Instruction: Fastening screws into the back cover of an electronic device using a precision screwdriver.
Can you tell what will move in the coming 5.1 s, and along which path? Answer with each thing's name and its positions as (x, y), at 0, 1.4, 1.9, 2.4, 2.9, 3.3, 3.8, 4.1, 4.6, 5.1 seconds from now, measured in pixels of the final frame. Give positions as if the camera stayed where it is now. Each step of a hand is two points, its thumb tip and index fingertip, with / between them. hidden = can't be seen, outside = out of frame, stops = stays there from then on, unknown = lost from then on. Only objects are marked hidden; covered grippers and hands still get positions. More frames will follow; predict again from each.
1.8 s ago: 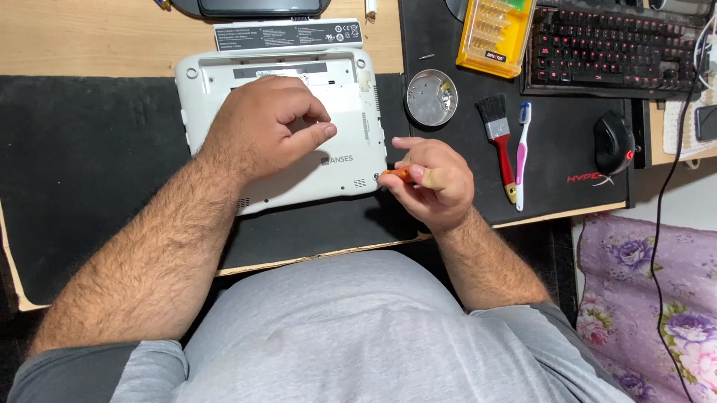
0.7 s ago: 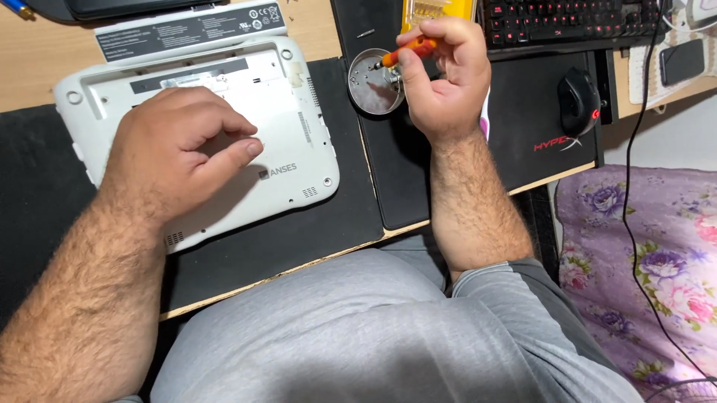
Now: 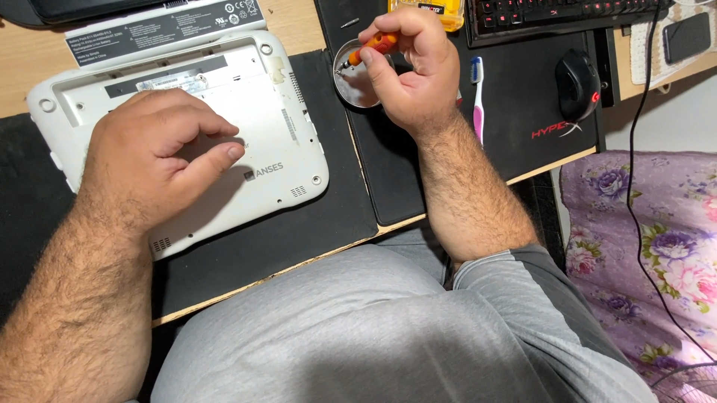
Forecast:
orange and red precision screwdriver: (372, 48) (296, 131) (296, 135) (295, 136) (297, 143) (290, 150) (288, 147) (295, 157) (298, 194) (288, 198)
tiny metal screw: hidden (234, 162) (248, 158) (249, 157) (250, 158) (249, 160) (251, 159) (252, 179) (268, 215) (271, 212)
left hand: (239, 143)/(231, 135) (263, 169)/(256, 148) (259, 160)/(255, 155) (257, 153)/(255, 156) (258, 155)/(256, 158) (257, 156)/(255, 159) (255, 157)/(254, 161) (266, 172)/(255, 147) (266, 166)/(254, 149) (266, 164)/(255, 149)
right hand: (368, 47)/(382, 25) (310, 135)/(332, 106) (308, 142)/(329, 114) (307, 141)/(328, 113) (308, 149)/(326, 124) (296, 158)/(314, 133) (299, 152)/(298, 123) (306, 160)/(307, 130) (303, 190)/(291, 179) (292, 196)/(273, 190)

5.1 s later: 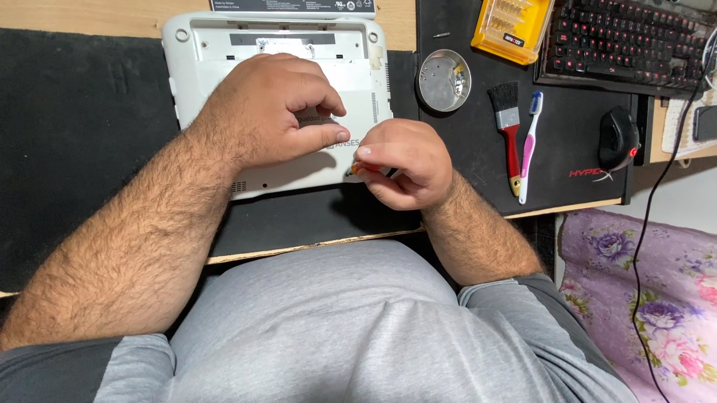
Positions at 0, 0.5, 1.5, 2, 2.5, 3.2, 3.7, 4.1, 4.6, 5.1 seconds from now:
right hand: (364, 167)/(360, 154) (360, 181)/(368, 162) (370, 185)/(370, 174) (372, 186)/(372, 173) (377, 179)/(376, 162) (361, 187)/(390, 170) (366, 195)/(390, 172) (373, 195)/(380, 175) (356, 196)/(382, 182) (360, 180)/(379, 170)

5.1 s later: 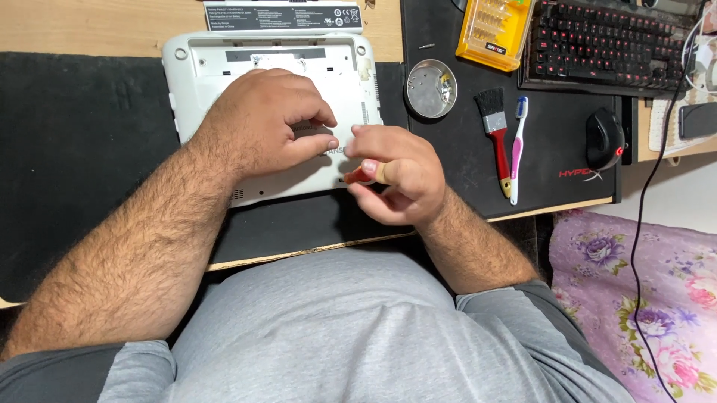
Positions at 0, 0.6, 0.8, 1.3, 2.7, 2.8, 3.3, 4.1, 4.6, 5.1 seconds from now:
orange and red precision screwdriver: (357, 176) (356, 177) (354, 180) (356, 175) (357, 175) (361, 173) (359, 175) (358, 176) (361, 176) (372, 167)
right hand: (350, 185)/(367, 173) (343, 189)/(368, 178) (356, 187)/(362, 181) (354, 179)/(362, 169) (347, 183)/(361, 178) (345, 179)/(366, 172) (344, 183)/(368, 177) (354, 183)/(364, 175) (356, 189)/(370, 171) (376, 174)/(393, 157)

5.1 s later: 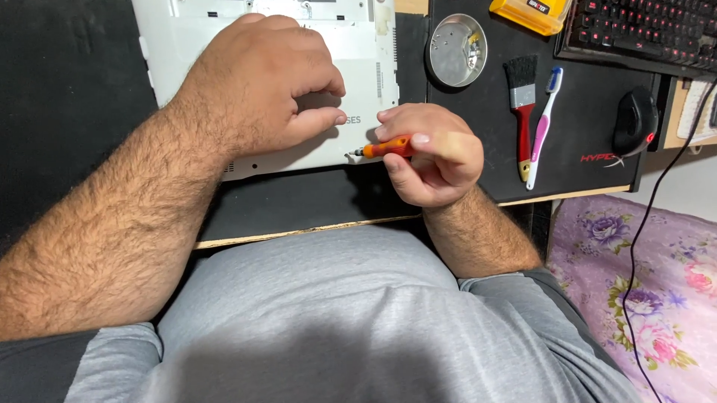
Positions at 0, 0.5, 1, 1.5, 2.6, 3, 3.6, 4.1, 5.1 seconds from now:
orange and red precision screwdriver: (388, 147) (590, 3) (504, 3) (482, 8) (412, 92) (408, 94) (409, 98) (397, 116) (187, 176)
tiny metal screw: hidden hidden hidden hidden (341, 103) (346, 103) (347, 104) (344, 117) (153, 188)
left hand: (343, 118)/(334, 99) (340, 115)/(329, 97) (336, 115)/(324, 100) (334, 115)/(324, 99) (347, 119)/(340, 107) (347, 112)/(340, 114) (346, 111)/(343, 114) (343, 119)/(342, 125) (193, 189)/(180, 156)
right hand: (390, 154)/(416, 137) (614, 11)/outside outside (484, 2)/outside (438, 102)/(464, 73) (432, 104)/(457, 76) (432, 112)/(459, 85) (412, 129)/(442, 109) (209, 165)/(171, 168)

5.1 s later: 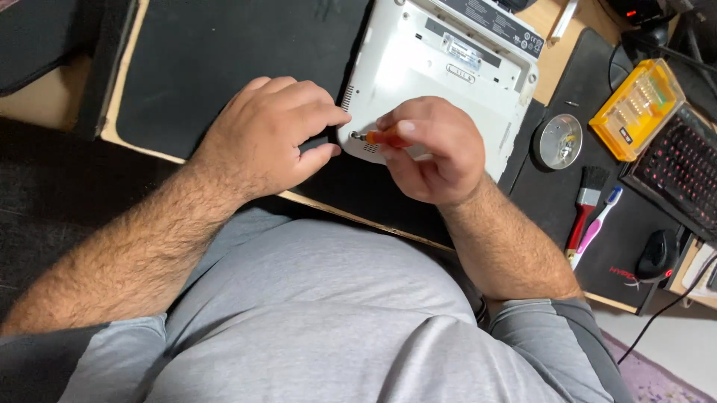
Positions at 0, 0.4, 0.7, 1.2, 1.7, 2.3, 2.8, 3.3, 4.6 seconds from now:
orange and red precision screwdriver: (384, 137) (376, 134) (368, 130) (362, 128) (363, 125) (366, 127) (362, 125) (362, 119) (371, 120)
left hand: (335, 152)/(345, 122) (337, 150)/(347, 124) (379, 143)/(360, 118) (373, 136)/(356, 142) (379, 134)/(364, 144) (381, 137)/(358, 130) (375, 136)/(362, 135) (370, 129)/(361, 140) (367, 127)/(369, 125)
right hand: (389, 137)/(400, 124) (378, 135)/(386, 122) (369, 135)/(370, 115) (361, 142)/(392, 140) (353, 141)/(368, 118) (356, 143)/(373, 127) (361, 146)/(367, 125) (367, 142)/(374, 124) (374, 133)/(399, 130)

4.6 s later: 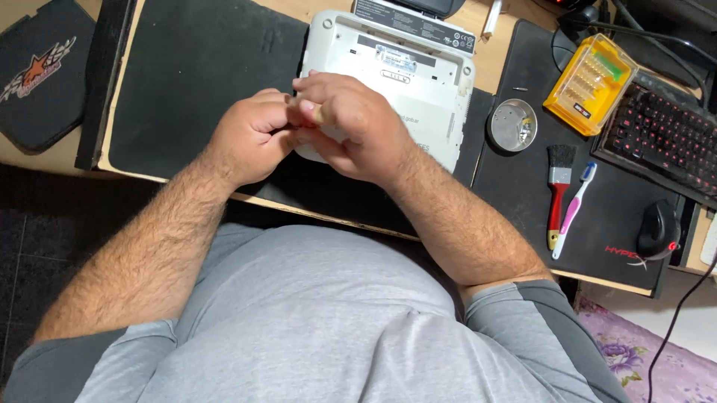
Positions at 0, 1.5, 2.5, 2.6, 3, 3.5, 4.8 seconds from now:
orange and red precision screwdriver: (305, 121) (315, 136) (545, 96) (545, 94) (520, 83) (447, 65) (432, 72)
tiny metal screw: hidden hidden hidden hidden (456, 92) (392, 80) (389, 83)
left hand: (312, 130)/(315, 129) (296, 133)/(286, 126) (377, 76)/(371, 77) (380, 78)/(378, 78) (390, 113)/(407, 87) (395, 108)/(393, 92) (393, 96)/(389, 98)
right hand: (299, 127)/(316, 121) (309, 143)/(312, 138) (544, 89)/(556, 82) (543, 86)/(559, 77) (534, 79)/(566, 69) (464, 60)/(487, 42) (438, 83)/(467, 57)

